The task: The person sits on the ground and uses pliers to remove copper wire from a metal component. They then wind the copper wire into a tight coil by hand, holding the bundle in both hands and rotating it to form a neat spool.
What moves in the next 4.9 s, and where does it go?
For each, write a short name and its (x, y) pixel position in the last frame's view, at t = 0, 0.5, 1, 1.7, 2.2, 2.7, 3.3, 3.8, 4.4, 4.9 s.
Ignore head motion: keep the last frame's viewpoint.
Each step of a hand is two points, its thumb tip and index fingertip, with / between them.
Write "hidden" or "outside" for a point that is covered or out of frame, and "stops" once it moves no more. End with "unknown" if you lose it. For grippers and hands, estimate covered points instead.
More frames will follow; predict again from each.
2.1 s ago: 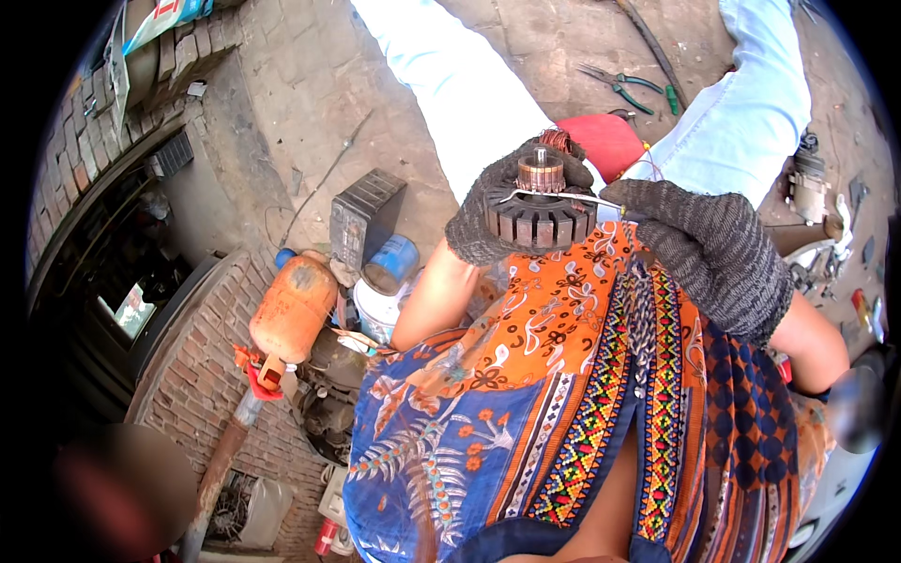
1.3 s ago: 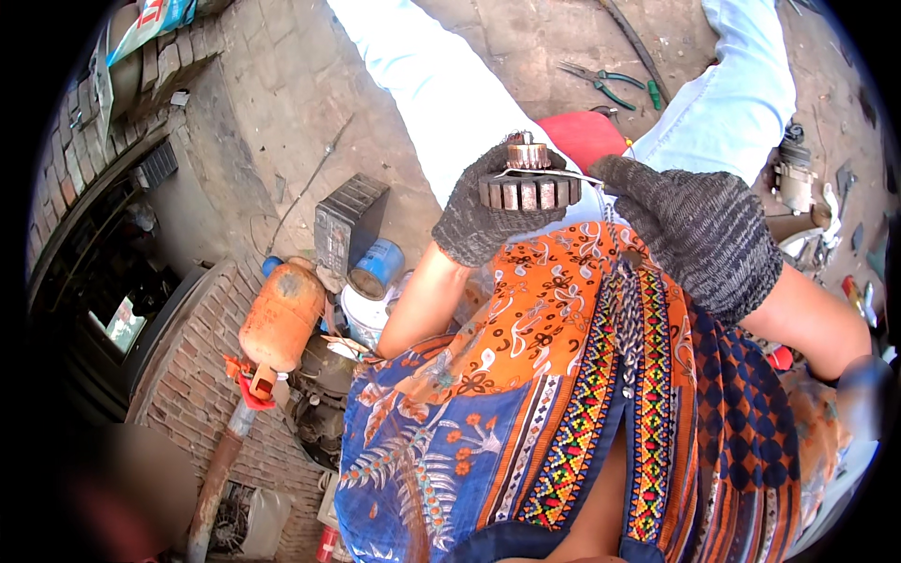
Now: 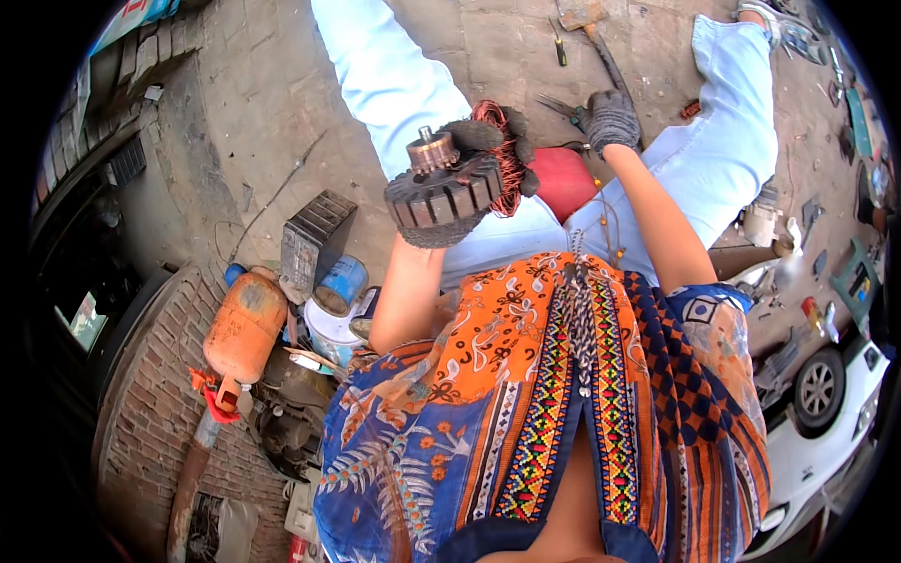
slotted metal motor armature: (442, 190) (492, 178) (480, 183) (501, 178) (502, 176) (491, 159) (478, 166) (493, 163) (475, 172) (471, 177)
copper wire bundle: (500, 158) (503, 105) (489, 128) (548, 143) (543, 140) (505, 204) (528, 207) (532, 207) (539, 164) (534, 153)
green-handled long-nose pliers: (574, 114) (581, 121) (565, 138) (581, 260) (567, 260) (502, 307) (399, 433) (448, 396) (556, 335) (581, 301)
left hand: (432, 140)/(483, 121) (472, 131)/(513, 122) (474, 144)/(504, 148) (525, 152)/(537, 180) (519, 162)/(532, 177) (526, 180)/(526, 160) (495, 141)/(562, 156) (484, 142)/(553, 127) (451, 140)/(542, 114) (499, 195)/(549, 151)
right hand: (583, 113)/(596, 94) (593, 152)/(600, 133) (595, 162)/(594, 161) (664, 279)/(615, 255) (650, 276)/(638, 272) (622, 239)/(595, 195) (634, 183)/(615, 124) (629, 205)/(620, 142) (659, 218)/(629, 159) (644, 238)/(604, 186)

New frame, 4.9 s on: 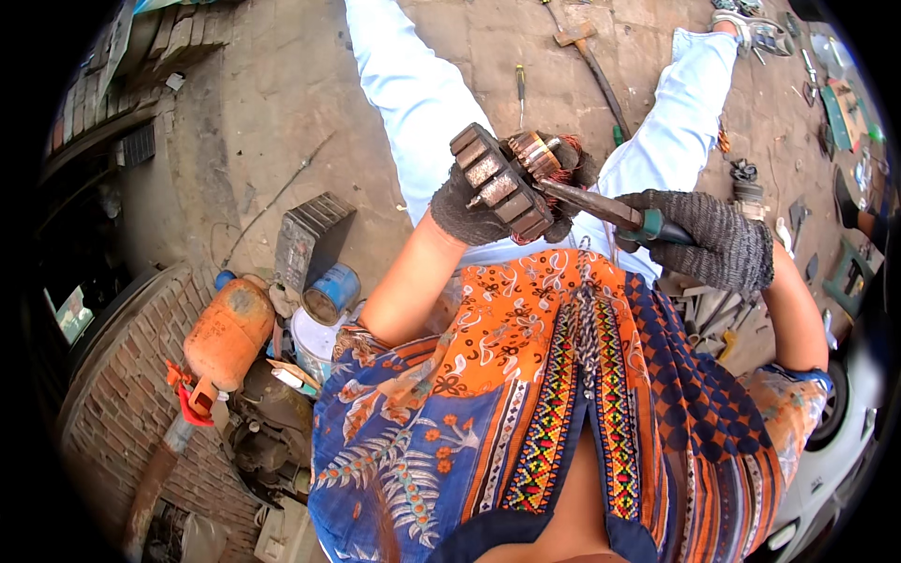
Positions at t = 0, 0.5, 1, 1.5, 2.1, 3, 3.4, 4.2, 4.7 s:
slotted metal motor armature: (504, 179) (505, 181) (502, 178) (497, 180) (511, 179) (444, 123) (469, 105) (657, 102) (600, 99)
copper wire bundle: (563, 162) (552, 149) (497, 218) (548, 156) (554, 224) (523, 146) (522, 132) (546, 105) (564, 116)
green-handled long-nose pliers: (629, 217) (632, 220) (623, 222) (604, 215) (613, 173) (639, 158) (607, 113) (582, 117) (582, 117)
left hand: (530, 195)/(575, 164) (512, 157)/(542, 161) (522, 187)/(521, 175) (509, 167)/(550, 175) (511, 144)/(597, 166) (453, 95)/(526, 82) (487, 116)/(531, 95) (587, 135)/(589, 101) (584, 153)/(584, 150)
right hand: (658, 253)/(622, 204) (661, 262)/(629, 231) (649, 267)/(620, 239) (633, 240)/(611, 197) (649, 165)/(624, 140) (641, 200)/(630, 160) (610, 135)/(633, 84) (674, 121)/(641, 105) (610, 114)/(605, 114)

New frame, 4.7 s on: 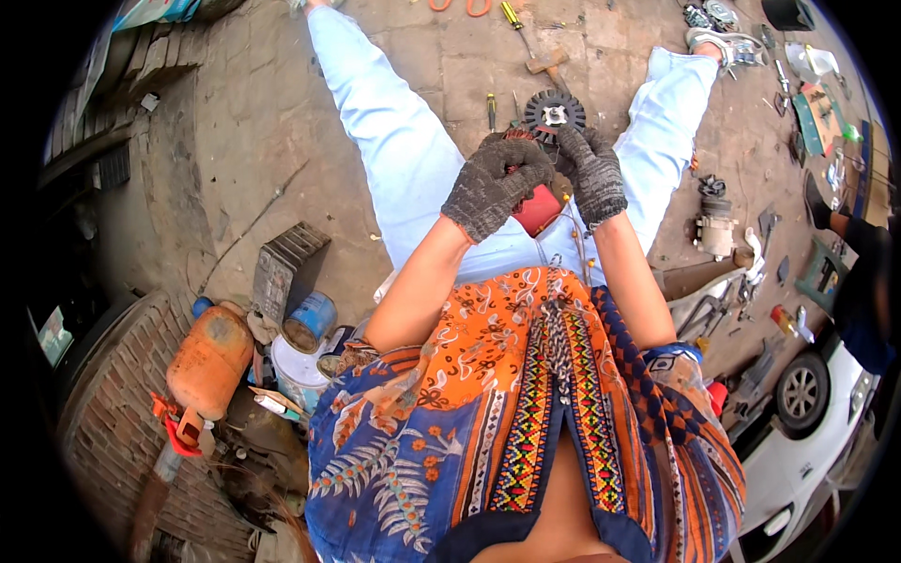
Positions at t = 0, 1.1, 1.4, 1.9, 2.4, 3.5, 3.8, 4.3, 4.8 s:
slotted metal motor armature: (553, 115) hidden hidden hidden hidden hidden (486, 112) stops
copper wire bundle: (518, 137) (524, 144) (517, 164) (522, 176) (538, 172) (584, 115) (601, 102) (610, 113) (653, 106)
left hand: (539, 170)/(539, 167) (508, 112)/(525, 110) (509, 127)/(521, 128) (527, 130)/(543, 134) (556, 131)/(564, 122) (510, 110)/(527, 103) (553, 152)/(565, 145) (563, 151)/(571, 139) (541, 136)/(541, 110)
right hand: (563, 130)/(559, 129) (525, 174)/(557, 128) (537, 163)/(541, 144) (586, 143)/(589, 122) (561, 123)/(585, 71) (596, 150)/(600, 116) (610, 139)/(618, 107) (607, 142)/(630, 106) (642, 136)/(673, 104)

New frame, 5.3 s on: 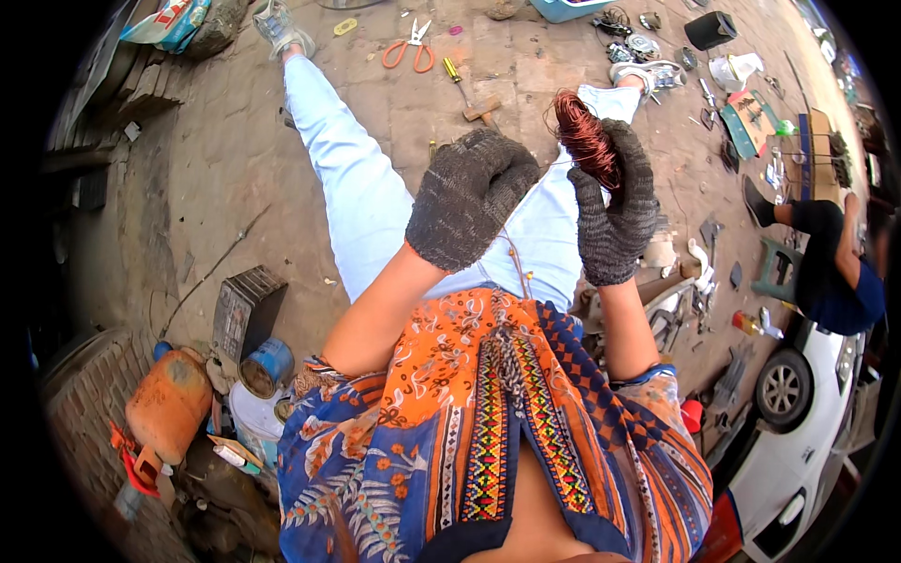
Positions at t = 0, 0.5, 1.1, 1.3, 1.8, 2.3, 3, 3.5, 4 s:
copper wire bundle: (586, 138) (566, 134) (543, 151) (546, 149) (544, 181) (543, 174) (533, 168) (551, 191) (559, 186)
left hand: (524, 178)/(527, 166) (542, 182)/(538, 173) (557, 190)/(518, 97) (559, 199)/(523, 105) (515, 168)/(537, 129) (517, 174)/(516, 108) (541, 208)/(520, 124) (543, 235)/(561, 139) (515, 189)/(485, 139)
right hand: (577, 174)/(612, 133) (580, 177)/(578, 140) (596, 170)/(530, 157) (581, 176)/(532, 159) (542, 216)/(558, 174) (522, 216)/(568, 163) (542, 201)/(546, 158) (539, 222)/(570, 176) (530, 221)/(583, 171)

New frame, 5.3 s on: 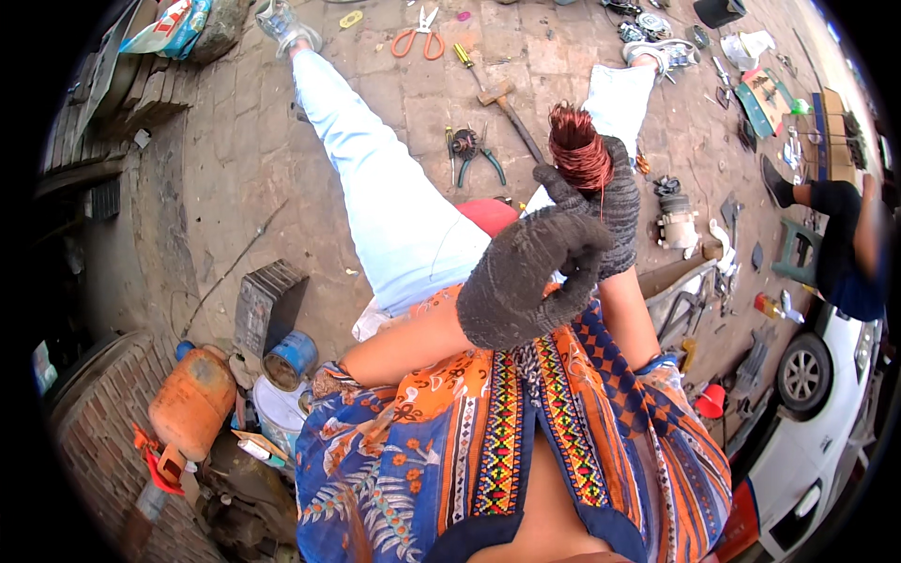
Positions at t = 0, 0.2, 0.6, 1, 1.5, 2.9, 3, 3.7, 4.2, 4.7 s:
copper wire bundle: (579, 148) (573, 144) (566, 150) (556, 142) (544, 170) (538, 146) (550, 141) (592, 155) (553, 142) (461, 190)
left hand: (579, 263)/(595, 226) (561, 249)/(571, 212) (520, 229)/(518, 187) (533, 213)/(528, 186) (531, 192)/(516, 151) (522, 190)/(521, 134) (519, 197)/(525, 138) (465, 187)/(483, 168) (501, 234)/(516, 212) (471, 252)/(482, 231)
right hand: (534, 170)/(573, 144) (539, 179)/(568, 148) (545, 198)/(554, 157) (552, 186)/(533, 150) (570, 180)/(545, 192) (540, 164)/(538, 141) (550, 158)/(549, 136) (580, 179)/(575, 170) (550, 164)/(538, 151) (466, 220)/(473, 188)

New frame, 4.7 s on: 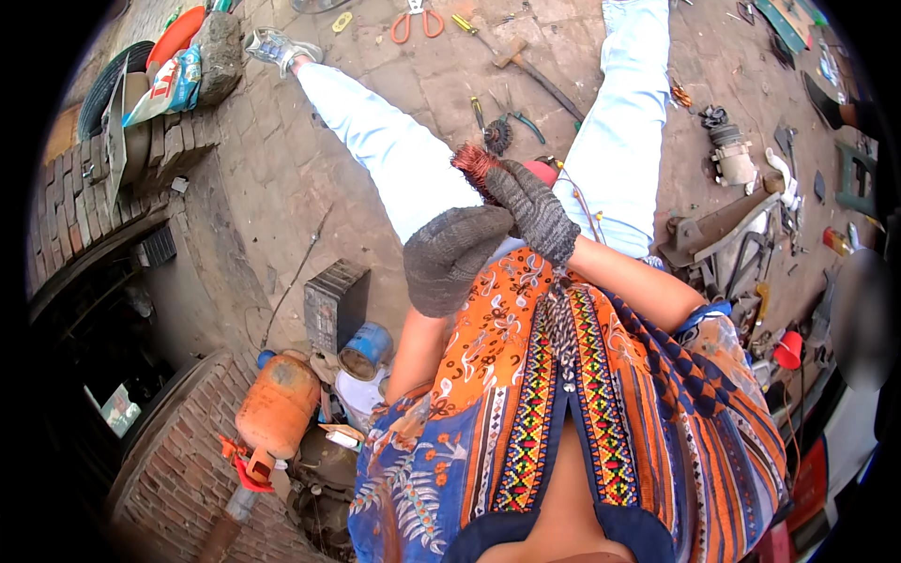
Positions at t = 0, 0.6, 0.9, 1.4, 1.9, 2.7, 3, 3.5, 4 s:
copper wire bundle: (479, 169) (491, 138) (489, 146) (472, 181) (522, 126) (537, 124) (532, 127) (539, 188) (541, 192)
left hand: (494, 233)/(499, 211) (506, 188)/(507, 168) (512, 206)/(521, 188) (517, 268)/(520, 246) (531, 192)/(527, 177) (496, 162)/(496, 149) (512, 167)/(514, 155) (511, 169)/(518, 157) (527, 147)/(524, 135)
right hand: (489, 198)/(490, 164) (510, 142)/(494, 169) (497, 179)/(490, 169) (484, 202)/(482, 170) (535, 132)/(514, 130) (529, 140)/(547, 125) (530, 144)/(547, 120) (546, 202)/(548, 175) (544, 210)/(552, 179)

